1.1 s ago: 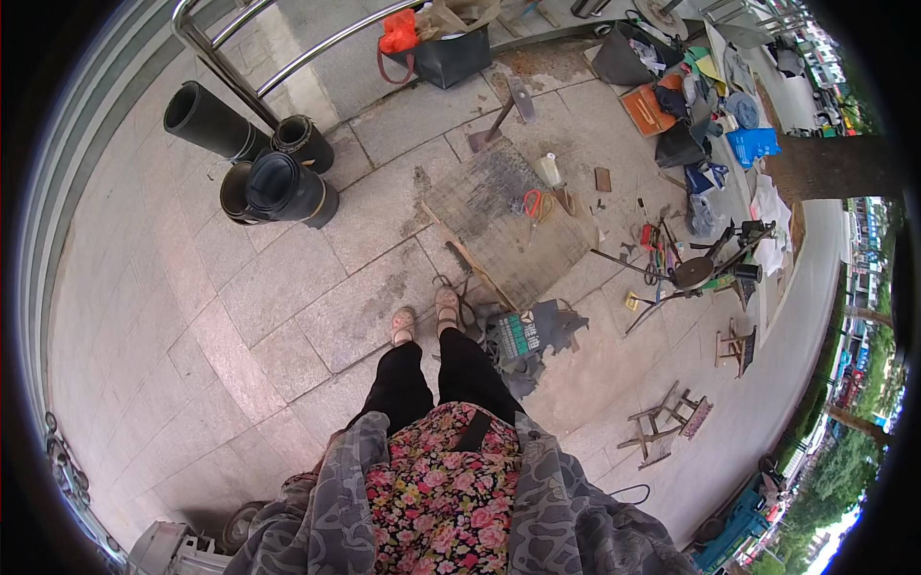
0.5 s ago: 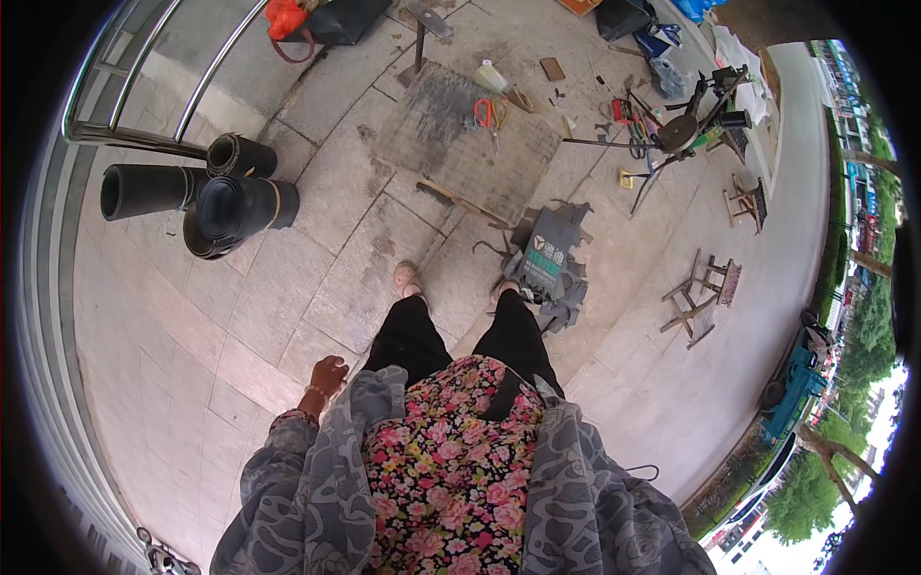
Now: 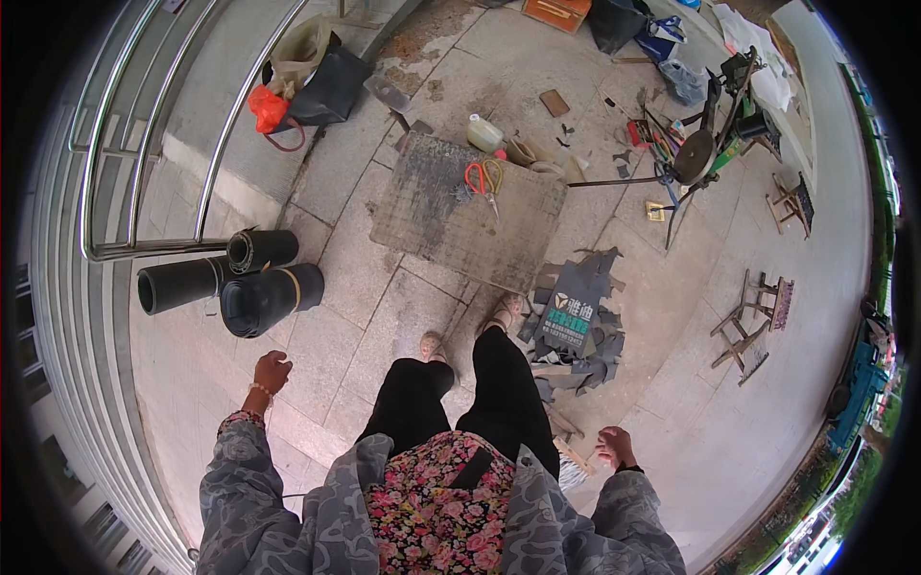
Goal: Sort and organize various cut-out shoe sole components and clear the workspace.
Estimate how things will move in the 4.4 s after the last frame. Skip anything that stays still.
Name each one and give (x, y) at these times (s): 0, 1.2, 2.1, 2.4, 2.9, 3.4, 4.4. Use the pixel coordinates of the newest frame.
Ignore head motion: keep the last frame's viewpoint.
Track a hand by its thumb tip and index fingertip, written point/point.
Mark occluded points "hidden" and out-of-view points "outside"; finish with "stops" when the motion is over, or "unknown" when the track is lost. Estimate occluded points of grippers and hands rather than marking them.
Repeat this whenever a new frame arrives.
worn wooden box: (468, 211) (462, 215) (467, 220) (464, 217) (453, 246) (436, 290) (434, 293)
left hand: (288, 365)/(283, 359) (389, 201)/(376, 200) (382, 178)/(372, 193) (392, 172)/(378, 183) (368, 200)/(367, 210) (342, 251)/(347, 262) (344, 247)/(345, 260)
right hand: (599, 431)/(599, 429) (572, 232)/(568, 241) (570, 231)/(558, 240) (570, 231)/(558, 240) (559, 289)/(548, 285) (536, 321)/(525, 321) (532, 331)/(521, 329)

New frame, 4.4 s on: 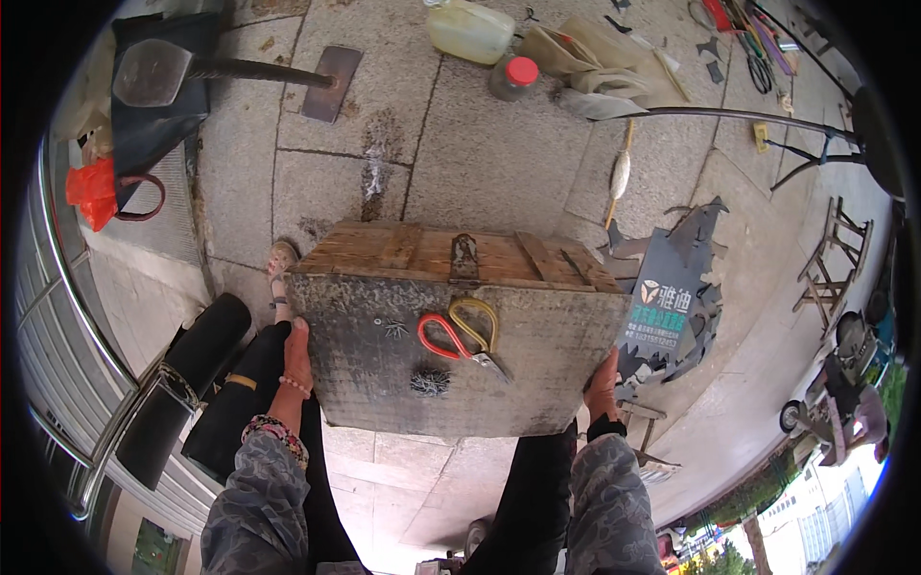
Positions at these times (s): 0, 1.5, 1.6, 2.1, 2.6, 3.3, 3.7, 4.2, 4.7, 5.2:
worn wooden box: (453, 339) (466, 321) stops
left hand: (289, 323)/(304, 322) (240, 462)/(236, 448) (263, 486)/(263, 473) (151, 479)/(142, 455) unknown
right hand: (607, 346)/(587, 335) (500, 506)/(500, 496) (512, 515)/(511, 505) (510, 537)/(508, 529) (289, 496)/(305, 469) (263, 376)/(273, 364) (229, 282)/(239, 273) (252, 315)/(263, 308) (238, 292)/(249, 293) (263, 89)/(260, 119)

